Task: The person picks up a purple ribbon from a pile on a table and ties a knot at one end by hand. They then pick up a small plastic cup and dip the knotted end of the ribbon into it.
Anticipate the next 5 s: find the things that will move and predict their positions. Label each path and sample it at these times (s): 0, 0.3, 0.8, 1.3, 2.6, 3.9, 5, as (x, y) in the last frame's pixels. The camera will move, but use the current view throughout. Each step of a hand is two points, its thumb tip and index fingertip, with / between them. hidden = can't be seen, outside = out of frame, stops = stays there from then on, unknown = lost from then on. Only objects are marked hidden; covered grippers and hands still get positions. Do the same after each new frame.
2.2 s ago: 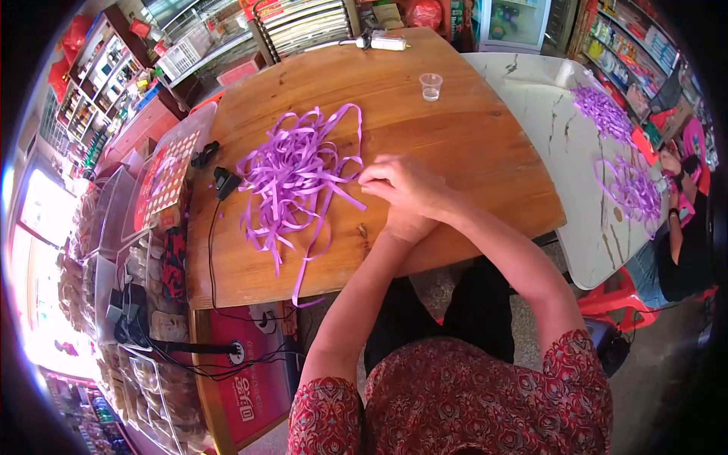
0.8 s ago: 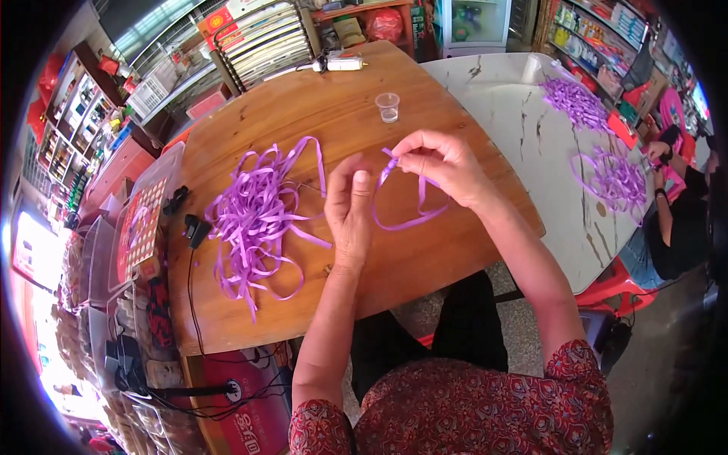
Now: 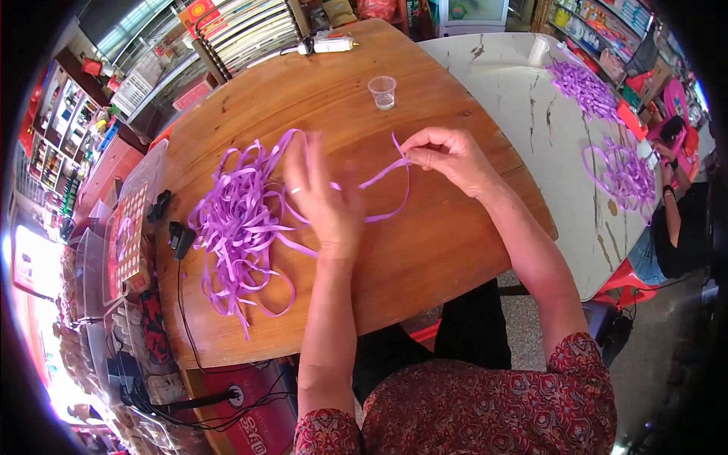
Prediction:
purple ribbon strand: (381, 174) (405, 171) (401, 205) (398, 168) (397, 172) stops
left hand: (345, 166)/(323, 136) (395, 177)/(399, 177) (390, 176)/(394, 175) (384, 175)/(383, 175) (394, 176)/(398, 176) (391, 180)/(391, 180) (389, 183)/(391, 180)
right hand: (410, 154)/(404, 151) (413, 162)/(406, 158) (405, 179)/(398, 167) (416, 166)/(410, 157) (402, 185)/(393, 171) (406, 184)/(408, 175) (408, 183)/(407, 175)

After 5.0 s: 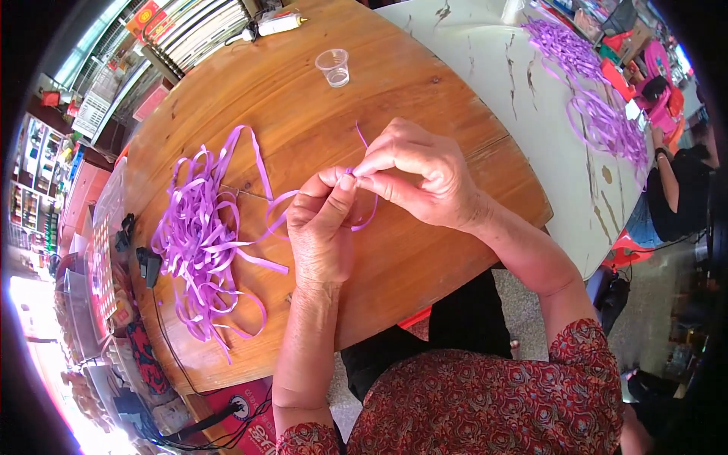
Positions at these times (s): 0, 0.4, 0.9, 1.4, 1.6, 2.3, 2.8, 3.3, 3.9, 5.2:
purple ribbon strand: (351, 172) (364, 173) (363, 175) (364, 177) (365, 175) (357, 178) (352, 223) (302, 188) (364, 163) (357, 164)
left hand: (346, 179)/(348, 174) (356, 185)/(356, 172) (351, 181)/(351, 178) (348, 179)/(353, 178) (347, 179)/(352, 177) (341, 179)/(345, 179) (286, 206)/(295, 213) (173, 215)/(188, 216) (345, 181)/(350, 170) (338, 179)/(340, 171)
right hand: (368, 178)/(365, 168) (375, 166)/(380, 164) (374, 167)/(367, 146) (370, 174)/(370, 167) (371, 168)/(370, 166) (372, 182)/(367, 167) (346, 236)/(322, 207) (376, 163)/(367, 158) (372, 163)/(362, 154) (380, 153)/(375, 143)

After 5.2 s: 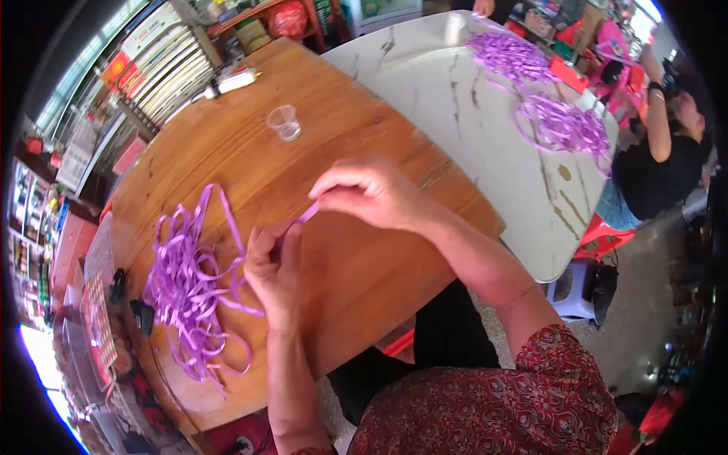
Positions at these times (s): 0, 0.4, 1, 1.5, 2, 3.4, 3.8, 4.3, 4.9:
purple ribbon strand: (308, 213) (311, 217) (314, 219) (319, 230) (306, 206) (303, 226) (254, 251) (312, 224) (309, 224)
left hand: (296, 227)/(296, 220) (290, 220)/(285, 203) (308, 225)/(311, 223) (309, 227)/(303, 220) (304, 223)/(300, 218) (298, 230)/(301, 225) (308, 234)/(310, 227) (314, 227)/(313, 223) (315, 229)/(311, 227)
right hand: (326, 201)/(320, 193) (330, 199)/(324, 194) (328, 216)/(318, 210) (330, 228)/(326, 224) (324, 213)/(304, 205) (317, 232)/(300, 221) (328, 230)/(307, 226) (323, 223)/(303, 215) (319, 220)/(320, 216)

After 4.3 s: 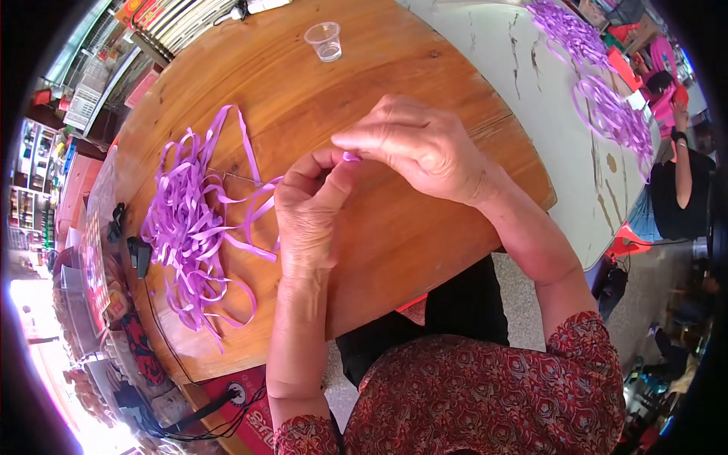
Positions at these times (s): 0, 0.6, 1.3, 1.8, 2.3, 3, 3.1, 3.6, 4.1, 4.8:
purple ribbon strand: (350, 157) (348, 156) (354, 161) (346, 167) (359, 167) (348, 183) (347, 183) (340, 176) (350, 167) (266, 194)
left hand: (352, 161)/(351, 156) (355, 163)/(349, 160) (346, 168)/(346, 160) (344, 172)/(342, 161) (360, 179)/(353, 157) (346, 182)/(341, 171) (343, 183)/(340, 172) (325, 177)/(327, 183) (333, 172)/(334, 175) (350, 173)/(345, 180)
right hand: (365, 157)/(344, 143) (363, 153)/(365, 148) (363, 144)/(358, 137) (363, 172)/(359, 158) (374, 163)/(376, 156) (374, 181)/(347, 155) (369, 186)/(344, 161) (360, 177)/(370, 168) (373, 188)/(342, 125) (373, 180)/(375, 165)

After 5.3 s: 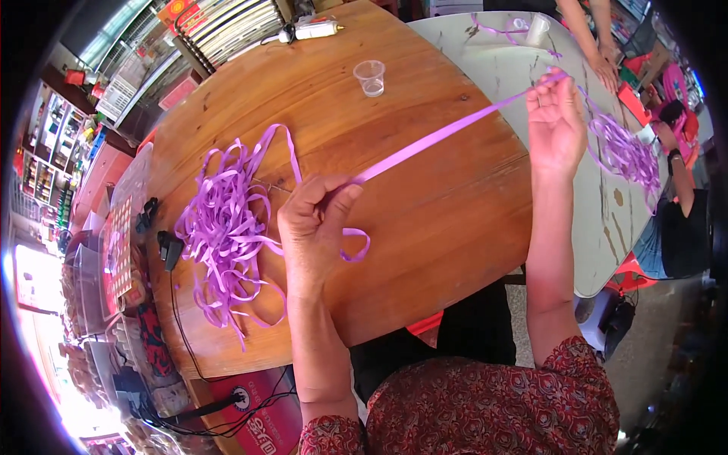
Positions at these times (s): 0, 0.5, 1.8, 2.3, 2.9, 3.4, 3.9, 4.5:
purple ribbon strand: (421, 144) (471, 147) (435, 163) (443, 143) (495, 144) (450, 178) (383, 193) (392, 225)
left hand: (357, 189)/(352, 182) (362, 200)/(359, 189) (364, 196)/(358, 204) (246, 181)/(259, 192) (252, 175)/(262, 188) (231, 180)/(238, 168) (377, 206)/(348, 161) (380, 232)/(348, 152)
right hand: (572, 84)/(558, 72) (621, 98)/(614, 87) (500, 148)/(493, 139) (604, 131)/(599, 123) (645, 153)/(639, 147) (625, 133)/(618, 116) (395, 206)/(376, 165) (389, 248)/(374, 221)

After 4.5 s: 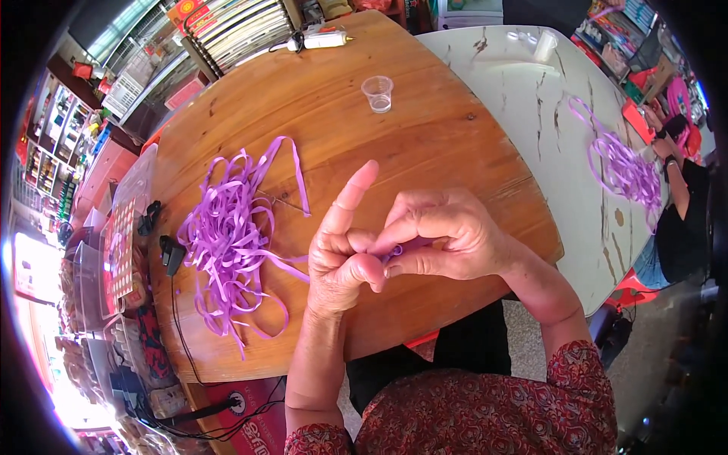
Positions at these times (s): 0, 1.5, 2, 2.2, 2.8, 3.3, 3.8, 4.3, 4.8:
purple ribbon strand: (395, 250) (396, 212) (391, 217) (391, 215) (395, 215) (395, 213) (392, 211) (394, 214) (396, 219)
left hand: (383, 256)/(353, 173) (385, 219)/(383, 211) (374, 216)/(371, 205) (375, 215)/(372, 206) (377, 216)/(373, 208) (378, 217)/(374, 205) (382, 220)/(378, 208) (388, 223)/(384, 211) (391, 226)/(388, 219)
right hand: (391, 273)/(378, 247) (400, 221)/(392, 199) (409, 211)/(409, 195) (405, 210)/(404, 193) (408, 210)/(404, 195) (410, 209)/(394, 188) (411, 211)/(404, 199) (407, 212)/(403, 204) (406, 214)/(402, 208)

